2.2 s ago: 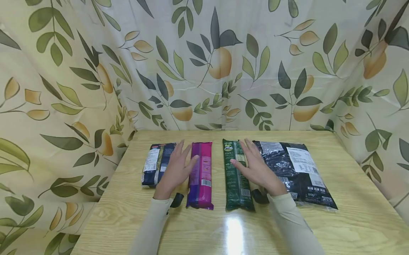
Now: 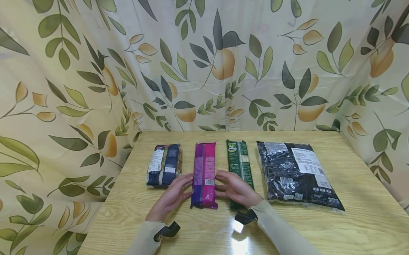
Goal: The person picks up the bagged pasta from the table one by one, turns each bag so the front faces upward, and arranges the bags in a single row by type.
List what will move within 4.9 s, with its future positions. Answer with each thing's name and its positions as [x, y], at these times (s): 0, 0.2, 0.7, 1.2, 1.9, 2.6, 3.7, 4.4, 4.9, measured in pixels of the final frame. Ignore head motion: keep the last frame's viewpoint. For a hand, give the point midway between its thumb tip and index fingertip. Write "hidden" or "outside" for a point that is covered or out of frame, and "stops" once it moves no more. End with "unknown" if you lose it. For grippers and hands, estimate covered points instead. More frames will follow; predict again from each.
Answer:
pink and purple spaghetti bag: [204, 175] [205, 175] [204, 174] [204, 174] [210, 175] [215, 175] [202, 173] stops
left hand: [200, 176] [199, 176] [202, 178] [203, 177] [212, 178] [218, 179] [207, 181] [205, 183] [204, 184]
right hand: [222, 173] [220, 172] [218, 172] [220, 170] [228, 171] [230, 169] [212, 170] [221, 163] [222, 167]

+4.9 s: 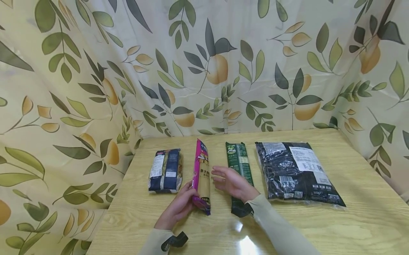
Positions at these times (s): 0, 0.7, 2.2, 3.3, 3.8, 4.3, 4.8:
left hand: [205, 186] [209, 186] [204, 187] [203, 181] [202, 179] [202, 179] [201, 169]
right hand: [221, 168] [216, 175] [219, 172] [221, 170] [221, 170] [220, 170] [234, 157]

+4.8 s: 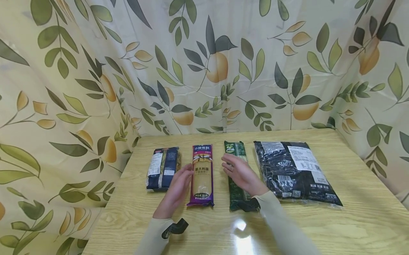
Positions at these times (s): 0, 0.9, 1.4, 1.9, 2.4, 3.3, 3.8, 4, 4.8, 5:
left hand: [200, 168] [224, 151] [231, 158] [234, 162] [237, 165] [241, 168] stops
right hand: [233, 156] [255, 143] [255, 149] [252, 151] [251, 153] [252, 155] [254, 155] [255, 154] [251, 150] [248, 151]

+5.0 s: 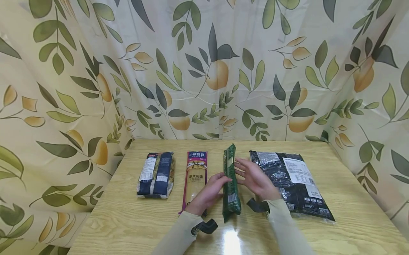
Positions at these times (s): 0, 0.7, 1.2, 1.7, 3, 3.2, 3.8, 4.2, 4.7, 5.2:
green Olivoilà spaghetti bag: [231, 182] [224, 181] [225, 181] [224, 181] [226, 179] [224, 178] [223, 179] stops
left hand: [239, 177] [234, 176] [230, 177] [232, 180] [226, 175] [226, 175] [227, 175] stops
right hand: [244, 159] [239, 161] [242, 161] [244, 162] [244, 165] [241, 167] [238, 168] [240, 166] stops

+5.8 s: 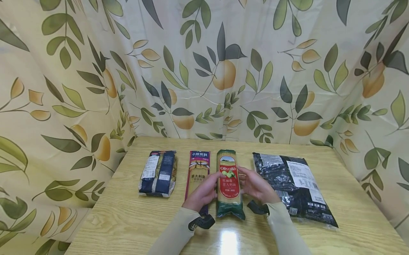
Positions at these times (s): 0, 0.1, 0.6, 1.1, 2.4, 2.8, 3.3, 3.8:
left hand: [233, 174] [234, 175] [235, 175] [234, 175] [231, 166] [234, 164] [248, 164] [262, 168]
right hand: [241, 167] [241, 167] [241, 167] [241, 166] [263, 148] [285, 145] [315, 145] [326, 153]

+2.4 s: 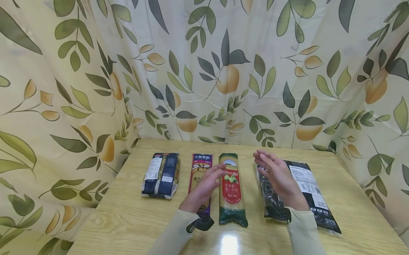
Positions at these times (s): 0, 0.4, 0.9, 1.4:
left hand: [233, 168] [237, 167] [251, 167] [264, 172]
right hand: [265, 151] [288, 149] [317, 149] [329, 157]

